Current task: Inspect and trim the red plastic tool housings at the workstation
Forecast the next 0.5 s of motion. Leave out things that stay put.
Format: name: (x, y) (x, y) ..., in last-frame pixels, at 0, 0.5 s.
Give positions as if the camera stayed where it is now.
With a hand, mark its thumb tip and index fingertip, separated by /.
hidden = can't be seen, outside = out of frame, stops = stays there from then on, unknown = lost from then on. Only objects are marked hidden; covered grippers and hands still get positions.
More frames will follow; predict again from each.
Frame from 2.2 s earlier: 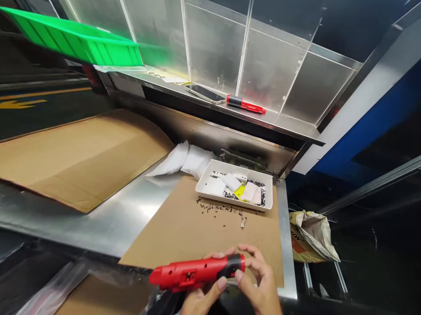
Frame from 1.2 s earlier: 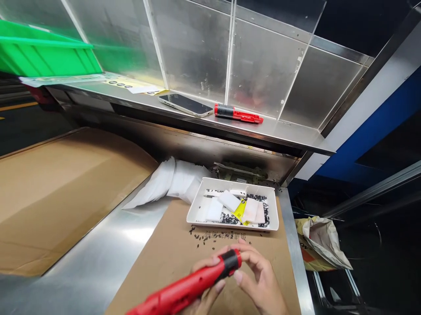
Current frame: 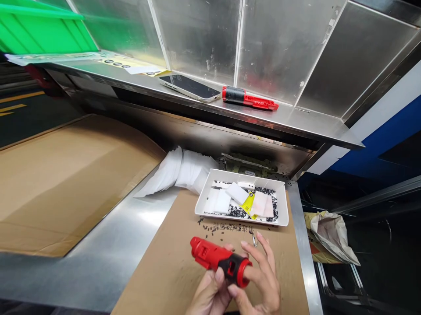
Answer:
red plastic tool housing with black band: (220, 261) (203, 221)
left hand: (219, 265)/(229, 245) (221, 233)/(218, 222)
right hand: (235, 285)/(233, 276) (263, 243)/(260, 241)

